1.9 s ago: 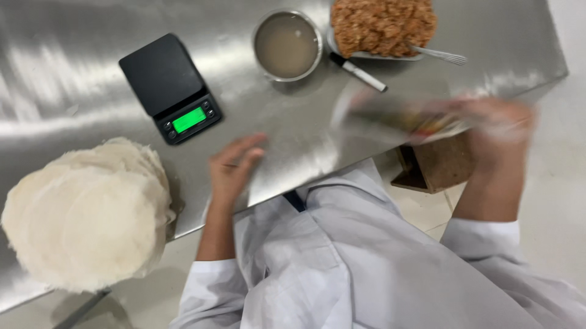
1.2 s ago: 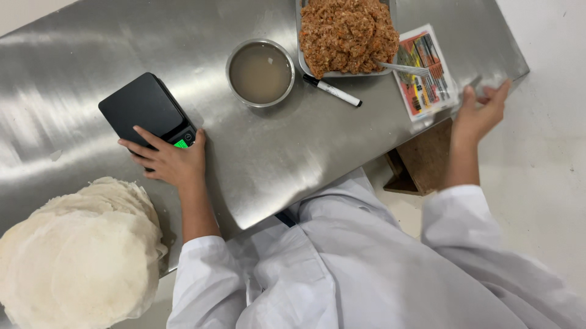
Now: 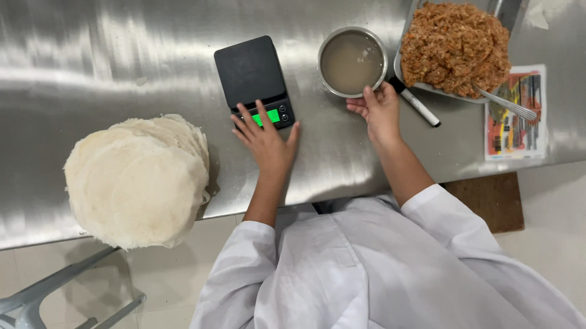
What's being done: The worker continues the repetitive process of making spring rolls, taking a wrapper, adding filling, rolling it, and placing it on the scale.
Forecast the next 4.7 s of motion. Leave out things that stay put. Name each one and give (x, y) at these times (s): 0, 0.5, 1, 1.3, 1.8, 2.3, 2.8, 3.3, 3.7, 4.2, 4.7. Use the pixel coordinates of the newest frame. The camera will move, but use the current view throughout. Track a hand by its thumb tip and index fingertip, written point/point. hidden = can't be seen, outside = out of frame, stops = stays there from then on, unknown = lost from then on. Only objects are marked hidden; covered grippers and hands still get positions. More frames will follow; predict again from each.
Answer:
metal bowl of cloudy liquid: (353, 62) (341, 61) (334, 65) (334, 72) stops
metal tray of meat filling: (456, 46) (456, 46) (456, 46) (456, 46) (443, 52) (443, 62) (437, 54) (419, 80) stops
metal fork: (504, 102) (504, 102) (504, 102) (504, 102) (456, 114) (476, 125) (465, 116) (461, 120) stops
black and white marker: (416, 102) (416, 102) (416, 102) (416, 102) (405, 96) (406, 107) stops
thin spring roll wrapper: hidden hidden hidden hidden hidden hidden hidden (151, 185) (144, 196) (330, 166) (322, 132)
left hand: (297, 128)/(259, 101) (297, 122)/(246, 98) (297, 119)/(247, 96) (289, 136)/(255, 114) (245, 163)/(222, 150) (269, 161)/(256, 146) (269, 159)/(257, 143) (196, 185)/(154, 181) (192, 186)/(175, 179) (295, 174)/(278, 152) (293, 166)/(298, 157)
right hand: (367, 87)/(370, 79) (358, 84)/(360, 77) (353, 92)/(351, 88) (467, 119)/(470, 111) (422, 115)/(424, 101) (438, 117)/(440, 112) (428, 110)/(426, 107) (410, 128)/(413, 117) (356, 157)/(355, 145) (334, 150)/(307, 151) (357, 141)/(359, 132)

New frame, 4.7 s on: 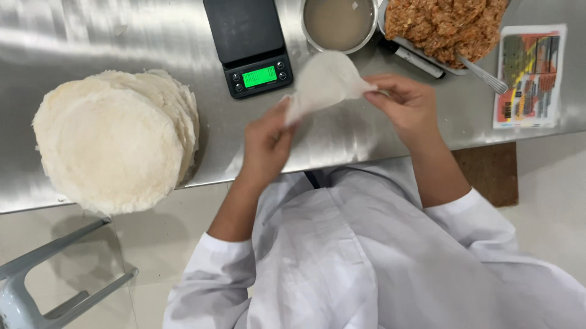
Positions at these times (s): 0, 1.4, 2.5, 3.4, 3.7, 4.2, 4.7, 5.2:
metal fork: (481, 72) (482, 69) (351, 138) (388, 135) (472, 71) (483, 80) stops
thin spring roll wrapper: (327, 84) (328, 116) (326, 119) (329, 115) (330, 112) (327, 113) (326, 111) (333, 106)
left hand: (294, 121)/(300, 110) (362, 127)/(349, 90) (326, 163)/(327, 157) (339, 153)/(329, 152) (334, 136)/(327, 141) (334, 148)/(327, 142) (313, 133)/(309, 122) (314, 142)/(319, 135)
right hand: (365, 97)/(367, 86) (480, 73)/(484, 68) (359, 140)/(358, 137) (400, 137)/(401, 133) (494, 81)/(480, 69) (337, 142)/(337, 138) (333, 127)/(330, 128) (325, 132)/(313, 133)

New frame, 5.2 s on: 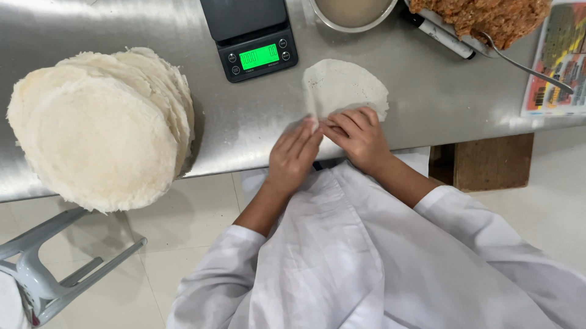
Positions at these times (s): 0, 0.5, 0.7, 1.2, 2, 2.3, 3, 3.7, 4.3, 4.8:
thin spring roll wrapper: (342, 94) (351, 95) (335, 96) (333, 95) (333, 107) (333, 101) (334, 102) (335, 103) (336, 100) (333, 95)
left hand: (319, 136)/(325, 128) (331, 124)/(355, 121) (333, 132)/(343, 135) (324, 127)/(322, 116) (320, 123)/(324, 119) (334, 122)/(338, 113) (333, 125)/(339, 111) (329, 114)/(336, 104) (332, 114)/(333, 113) (325, 96)/(322, 95)
right hand: (332, 123)/(318, 124) (369, 126)/(367, 120) (347, 132)/(342, 121) (347, 119)/(346, 112) (345, 120)/(344, 117) (346, 99)/(348, 101) (399, 43)/(375, 13) (349, 78)/(314, 83) (389, 95)/(346, 84) (345, 91)/(342, 94)

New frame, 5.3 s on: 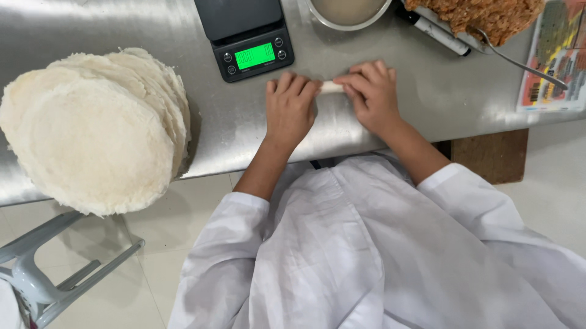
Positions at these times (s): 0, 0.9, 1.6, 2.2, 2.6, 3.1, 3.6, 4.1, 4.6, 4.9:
thin spring roll wrapper: (331, 88) (328, 113) outside outside outside outside hidden hidden hidden hidden
small bunch of round wrappers: hidden hidden hidden hidden hidden (89, 145) (104, 139) (358, 100) (354, 96) (354, 96)
left hand: (319, 89)/(320, 87) (325, 121)/(315, 93) outside outside (222, 39)/(185, 12) (140, 130)/(132, 130) (156, 147)/(170, 154) (278, 118)/(272, 116) (264, 72)/(258, 57) (266, 68)/(252, 51)
right hand: (344, 81)/(336, 78) (338, 119)/(334, 104) (341, 117)/(338, 104) (341, 117)/(339, 105) (340, 116)/(337, 104) (335, 119)/(334, 106) (339, 145)/(319, 144) (426, 93)/(420, 79) (341, 130)/(341, 112) (341, 128)/(340, 111)

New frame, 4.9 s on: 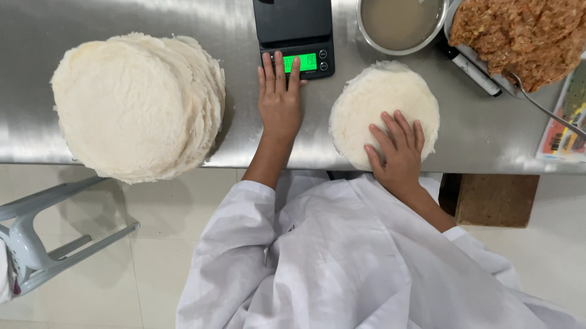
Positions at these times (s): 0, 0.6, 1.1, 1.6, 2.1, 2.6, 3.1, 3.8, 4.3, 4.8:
black digital scale: (294, 25) (289, 25) (299, 41) stops
small bunch of round wrappers: (385, 116) (385, 116) (385, 116) (387, 115) (387, 117) (384, 120) (384, 121) (377, 131) (372, 138) (360, 141)
left hand: (306, 76)/(298, 58) (306, 76)/(299, 58) outside (293, 40)/(284, 41) (331, 134)/(323, 127) (352, 143)/(354, 141) (346, 146)/(349, 144) (327, 152)/(328, 142) (345, 140)/(345, 119) (343, 118)/(339, 114)
right hand: (368, 144)/(371, 128) (370, 145)/(372, 129) (370, 143)/(373, 129) (353, 168)/(365, 150) (359, 158)/(360, 151) (358, 146)/(358, 141) (367, 140)/(363, 140) (367, 139)/(371, 145) (349, 146)/(360, 119) (369, 122)/(371, 124)

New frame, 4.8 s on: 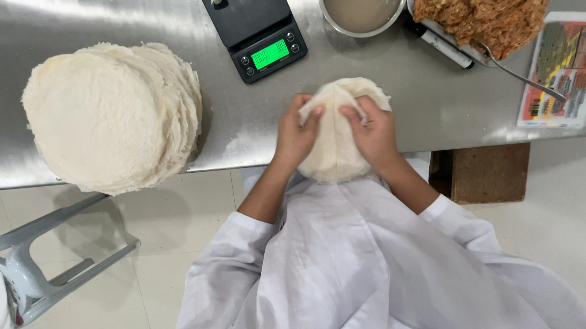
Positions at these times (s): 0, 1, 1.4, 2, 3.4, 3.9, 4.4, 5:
small bunch of round wrappers: (341, 128) (148, 127) stops
left hand: (318, 106)/(315, 102) (309, 139)/(315, 135) (336, 138)/(331, 132) (334, 133)/(333, 126) (336, 136)/(332, 127) (332, 133)/(333, 128) (331, 128)/(332, 127) (322, 131)/(328, 121)
right hand: (344, 106)/(347, 108) (365, 118)/(357, 106) (324, 140)/(335, 125) (340, 135)/(337, 128) (343, 129)/(340, 133) (340, 134)/(336, 131) (335, 131)/(338, 120) (336, 135)/(336, 115)

